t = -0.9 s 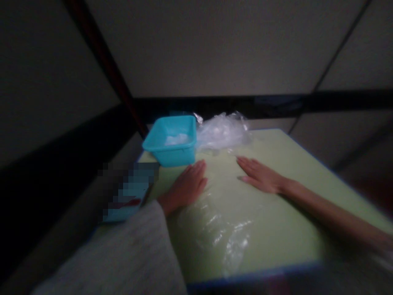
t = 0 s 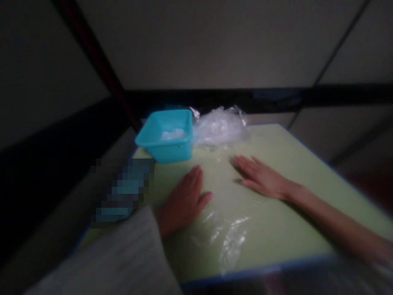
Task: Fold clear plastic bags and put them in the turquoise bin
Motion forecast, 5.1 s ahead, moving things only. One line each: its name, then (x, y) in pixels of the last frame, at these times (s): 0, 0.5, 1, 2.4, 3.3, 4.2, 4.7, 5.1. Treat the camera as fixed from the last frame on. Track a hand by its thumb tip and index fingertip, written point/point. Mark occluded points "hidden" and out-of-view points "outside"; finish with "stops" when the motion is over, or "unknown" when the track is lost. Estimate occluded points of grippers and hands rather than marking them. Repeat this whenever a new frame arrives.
left hand: (211, 197)/(205, 175) (205, 189)/(204, 167) (215, 203)/(210, 177) (238, 278)/(247, 222) (240, 279)/(248, 224) (206, 195)/(206, 173) (208, 188)/(212, 179) (218, 203)/(225, 202)
right hand: (241, 186)/(232, 162) (236, 191)/(228, 166) (213, 207)/(206, 177) (234, 189)/(227, 165) (241, 182)/(234, 160) (251, 194)/(241, 162) (239, 236)/(250, 237) (238, 224)/(245, 229)

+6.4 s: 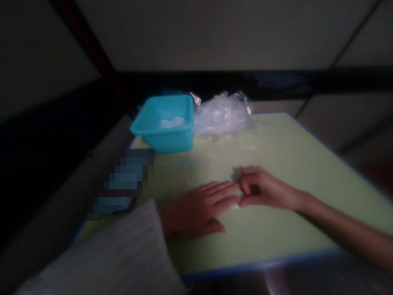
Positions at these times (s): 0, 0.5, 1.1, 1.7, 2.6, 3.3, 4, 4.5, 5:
flat clear plastic bag: (223, 170) (224, 171) (225, 172) (225, 172) (221, 174) (217, 178) (221, 188) (225, 189) (232, 188)
left hand: (229, 239)/(240, 204) (226, 233)/(235, 190) (213, 200)/(212, 170) (210, 206)/(211, 173) (207, 157)/(211, 154) (206, 153)/(211, 149) (210, 178)/(217, 182) (218, 190)/(225, 169) (218, 192)/(226, 172)
right hand: (239, 205)/(252, 198) (243, 207)/(250, 195) (246, 234)/(221, 193) (247, 248)/(220, 201) (238, 223)/(219, 186) (238, 219)/(219, 183) (237, 202)/(231, 191) (231, 203)/(232, 169) (234, 195)/(234, 165)

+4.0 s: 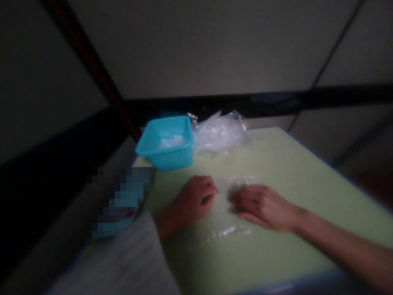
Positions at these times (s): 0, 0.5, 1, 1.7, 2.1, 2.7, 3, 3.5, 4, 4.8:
flat clear plastic bag: (221, 206) (225, 207) (232, 205) (232, 205) (232, 205) (232, 205) (232, 205) (232, 205) (232, 205) (228, 207)
left hand: (211, 195)/(217, 199) (219, 207)/(225, 185) (219, 209)/(226, 188) (220, 207)/(227, 184) (225, 211)/(225, 184) (222, 212)/(225, 185) (223, 212)/(225, 186) (224, 214)/(225, 185) (224, 215)/(226, 184) (205, 191)/(204, 165)
right hand: (238, 219)/(232, 208) (233, 221)/(232, 184) (236, 212)/(234, 181) (248, 195)/(255, 169) (224, 211)/(223, 178) (246, 203)/(242, 173) (254, 200)/(251, 171) (257, 198)/(250, 168) (255, 222)/(241, 177) (267, 213)/(252, 206)

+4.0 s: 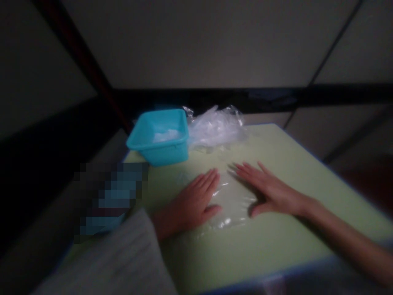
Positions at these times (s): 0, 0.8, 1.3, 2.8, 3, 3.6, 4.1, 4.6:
flat clear plastic bag: (227, 198) (222, 201) (229, 211) (234, 222) (232, 218) stops
left hand: (218, 209)/(221, 179) (199, 185)/(199, 159) (201, 183)/(202, 159) (243, 264)/(250, 224) (207, 190)/(211, 177) (217, 215)/(226, 188) (235, 281)/(249, 231) (233, 256)/(246, 221)
right hand: (249, 216)/(236, 172) (261, 207)/(246, 201) (260, 245)/(237, 228) (246, 193)/(235, 176) (247, 187)/(238, 173) (246, 203)/(234, 176) (249, 208)/(234, 176) (254, 216)/(236, 180)

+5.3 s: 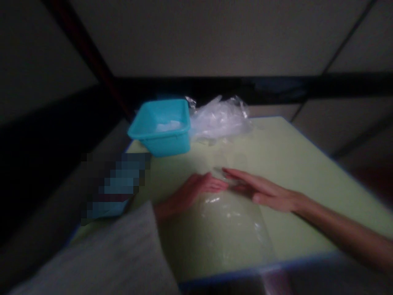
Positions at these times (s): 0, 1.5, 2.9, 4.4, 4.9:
flat clear plastic bag: (232, 207) (230, 206) (228, 198) (230, 181) (226, 175)
left hand: (212, 173)/(224, 187) (206, 174)/(220, 186) (210, 176)/(223, 188) (217, 185)/(225, 188) (214, 176)/(221, 179)
right hand: (254, 204)/(229, 171) (267, 282)/(264, 270) (259, 244)/(277, 248) (250, 205)/(239, 171) (244, 181)/(244, 151)

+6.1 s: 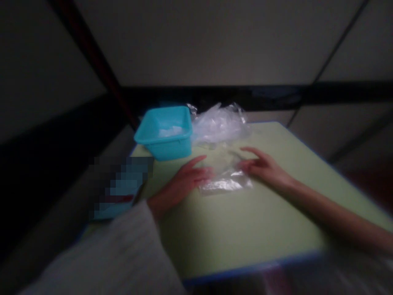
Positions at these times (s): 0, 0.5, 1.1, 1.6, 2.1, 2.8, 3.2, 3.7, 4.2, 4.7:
left hand: (205, 174)/(205, 158) (210, 173)/(208, 160) (205, 182)/(206, 168) (219, 199)/(219, 174) (218, 209)/(220, 180) (224, 235)/(231, 193) (217, 222)/(223, 189) (207, 204)/(212, 192) (207, 204)/(211, 191) (208, 201)/(212, 190)
right hand: (244, 171)/(240, 153) (239, 170)/(233, 161) (241, 169)/(234, 161) (234, 202)/(224, 171) (236, 207)/(226, 172) (244, 212)/(230, 172) (253, 197)/(238, 172) (250, 193)/(259, 197) (251, 192)/(253, 195) (249, 188)/(247, 188)

